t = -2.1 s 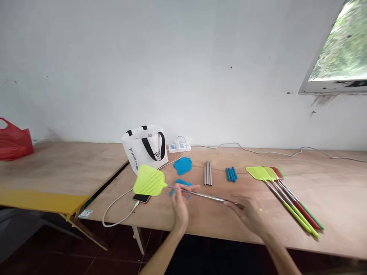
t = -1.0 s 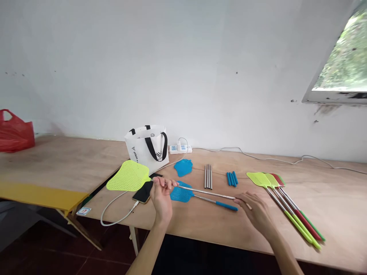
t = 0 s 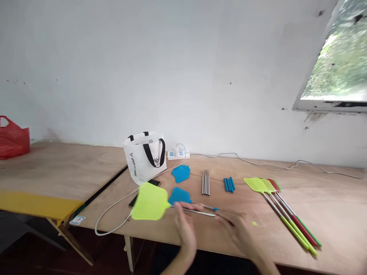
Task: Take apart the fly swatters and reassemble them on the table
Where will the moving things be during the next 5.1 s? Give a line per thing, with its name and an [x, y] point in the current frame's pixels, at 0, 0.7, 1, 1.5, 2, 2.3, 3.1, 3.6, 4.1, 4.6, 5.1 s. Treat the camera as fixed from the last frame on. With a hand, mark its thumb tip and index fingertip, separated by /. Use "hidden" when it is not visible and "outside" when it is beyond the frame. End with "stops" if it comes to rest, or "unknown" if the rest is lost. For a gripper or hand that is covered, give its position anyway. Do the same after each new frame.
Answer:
lime green fly swatter: [186, 209] [197, 202] [194, 208] [199, 210] [198, 207] [198, 207] [198, 207] [198, 207] [198, 207] [197, 208] [257, 188]
blue fly swatter: [194, 203] [194, 203] [194, 203] [194, 203] [194, 203] [194, 203] [194, 203] [194, 203] [194, 203] [201, 204] [260, 190]
left hand: [175, 206]/[189, 212] [202, 199]/[209, 204] [215, 215]/[216, 226] [200, 214]/[202, 217] [205, 214]/[200, 225] stops
right hand: [216, 219]/[212, 224] [215, 214]/[213, 211] [215, 213]/[213, 216] [222, 214]/[214, 211] [213, 216]/[214, 220] [212, 215]/[214, 220] [212, 215]/[213, 219] [212, 216]/[213, 220] [215, 212]/[213, 204] [215, 212]/[215, 214] [264, 200]/[265, 202]

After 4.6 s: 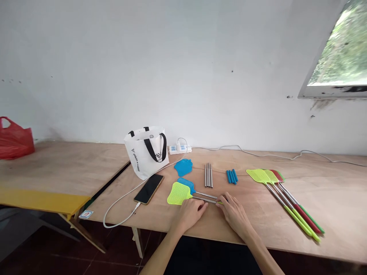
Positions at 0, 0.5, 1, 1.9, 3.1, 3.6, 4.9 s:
lime green fly swatter: [201, 199] [260, 178] [267, 196] [264, 194] stops
blue fly swatter: [205, 195] [264, 180] [273, 192] stops
telescopic metal rod: [211, 175] [211, 175] [211, 175] [211, 175] [217, 218] [202, 201] [198, 201]
telescopic metal rod: [209, 175] [209, 175] [209, 175] [209, 175] [216, 220] [202, 204] [199, 206]
blue handle grip: [228, 177] [228, 177] [228, 177] [228, 177] [228, 177] [228, 177] [230, 197]
blue handle grip: [231, 177] [231, 177] [231, 177] [231, 177] [231, 177] [231, 177] [233, 199]
left hand: [206, 203]/[203, 213] [207, 204]/[203, 216] [207, 204]/[202, 216] [207, 204]/[203, 214] [218, 223]/[219, 216] [205, 203]/[205, 202] [189, 171]/[184, 167]
right hand: [218, 203]/[218, 204] [267, 189]/[268, 192] [272, 200]/[274, 201] [217, 197]/[212, 188] [241, 239]/[222, 232] [228, 187]/[225, 182] [233, 206]/[223, 197]

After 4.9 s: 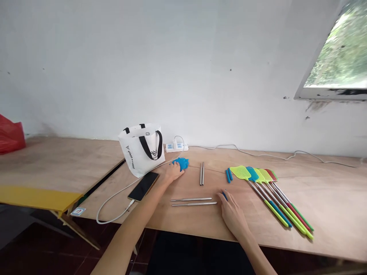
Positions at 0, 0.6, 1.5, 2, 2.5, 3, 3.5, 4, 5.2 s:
telescopic metal rod: [192, 199] [190, 209] [200, 200] [200, 201] [199, 198] [199, 198] [197, 200] [197, 201] [194, 196]
telescopic metal rod: [194, 204] [190, 212] [201, 202] [198, 202] [199, 203] [200, 201] [196, 202] [196, 202] [198, 198]
blue handle grip: [224, 196] [222, 196] [223, 197] [220, 194] [220, 197] [219, 198] [212, 201] [210, 203] [206, 192]
blue swatter head: [180, 164] [169, 183] [161, 197] stops
blue swatter head: [180, 163] [170, 181] [164, 188] stops
left hand: [184, 169]/[179, 165] [166, 188]/[170, 178] [197, 202]/[197, 201] [198, 202]/[198, 201] [201, 201]/[203, 194] [200, 200]/[199, 199] [202, 201]/[202, 202] [201, 201]/[204, 199] [197, 196]/[198, 199]
right hand: [227, 204]/[217, 195] [207, 210]/[200, 205] [220, 199]/[220, 193] [224, 197]/[223, 197] [226, 200]/[220, 195] [226, 200]/[219, 196] [221, 204]/[212, 199] [220, 202]/[213, 195] [230, 198]/[226, 196]

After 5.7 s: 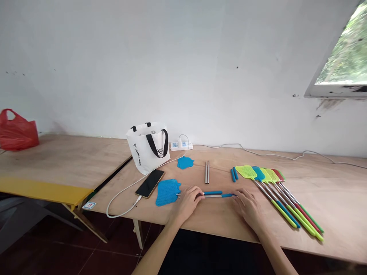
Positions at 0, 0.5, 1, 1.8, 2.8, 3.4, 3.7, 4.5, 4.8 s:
blue handle grip: [229, 196] [221, 200] [221, 196] stops
left hand: [204, 195]/[205, 198] [204, 197]/[205, 197] [195, 196]/[206, 191] [205, 198]/[201, 206] [205, 198]/[201, 206] [205, 197]/[201, 206] [205, 197]/[202, 206] [205, 198]/[202, 205] [190, 197]/[191, 195]
right hand: [235, 197]/[230, 195] [227, 201]/[222, 201] [230, 200]/[225, 196] [235, 199]/[229, 193] [235, 200]/[229, 193] [235, 199]/[229, 193] [235, 199]/[229, 193] [235, 199]/[228, 193] [227, 201]/[222, 196]

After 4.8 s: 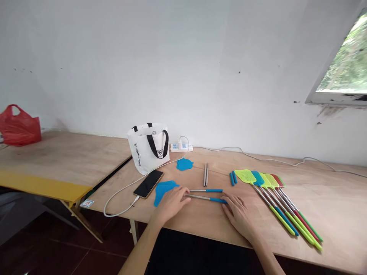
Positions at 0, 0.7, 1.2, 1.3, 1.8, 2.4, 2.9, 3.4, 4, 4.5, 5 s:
telescopic metal rod: [200, 197] [195, 206] [210, 190] [213, 191] [215, 194] [213, 191] [209, 193] [211, 194] [227, 204] [221, 205] [201, 204]
blue handle grip: [219, 200] [225, 216] [240, 209] [243, 209] [253, 209] [227, 208] [227, 206] [248, 209] [261, 217] [248, 212] [223, 205]
blue swatter head: [163, 196] [168, 197] [180, 181] [180, 182] [185, 185] [180, 182] [181, 183] [182, 184] [186, 193] [189, 202] [170, 208]
left hand: [188, 200]/[189, 197] [166, 195]/[168, 176] [177, 173]/[178, 174] [177, 172]/[179, 172] [181, 175]/[182, 174] [177, 173]/[178, 172] [178, 172]/[179, 171] [180, 175]/[180, 178] unknown
right hand: [225, 205]/[220, 200] [205, 208]/[201, 209] [220, 200]/[213, 192] [222, 200]/[216, 191] [225, 202]/[216, 194] [219, 201]/[215, 196] [219, 203]/[212, 196] [224, 205]/[214, 195] [218, 203]/[216, 206] [211, 206]/[204, 203] [224, 204]/[221, 203]

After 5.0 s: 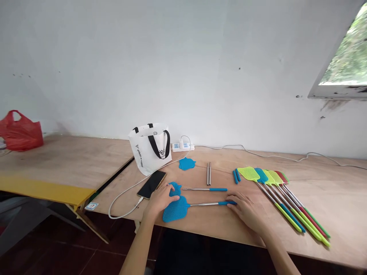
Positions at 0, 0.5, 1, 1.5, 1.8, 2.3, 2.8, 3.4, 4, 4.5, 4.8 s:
telescopic metal rod: [198, 189] [198, 189] [199, 190] [214, 183] [207, 215] [217, 198] [222, 193] [223, 197] [232, 205] [216, 193] [212, 190]
blue handle grip: [218, 189] [218, 189] [216, 190] [229, 193] [234, 206] [244, 208] [252, 211] [264, 214] [265, 217] [234, 201] [231, 193]
blue swatter head: [173, 189] [174, 188] [177, 190] [177, 178] [179, 181] [181, 184] [187, 188] [191, 190] [198, 197] [186, 186] [184, 187]
left hand: [177, 197]/[174, 193] [179, 194]/[172, 180] [172, 183]/[177, 174] [172, 170]/[167, 169] [173, 171]/[166, 169] [175, 170]/[170, 170] [181, 172]/[178, 172] [186, 175]/[183, 176] [196, 181]/[194, 185] [186, 180]/[184, 175] [180, 185]/[181, 173]
right hand: [229, 202]/[225, 201] [227, 199]/[222, 189] [210, 189]/[207, 190] [226, 193]/[221, 193] [216, 209]/[211, 209] [220, 201]/[220, 201] [224, 201]/[226, 208] [227, 204]/[219, 198] [221, 205]/[215, 206] [226, 200]/[224, 195] [236, 194]/[231, 193]

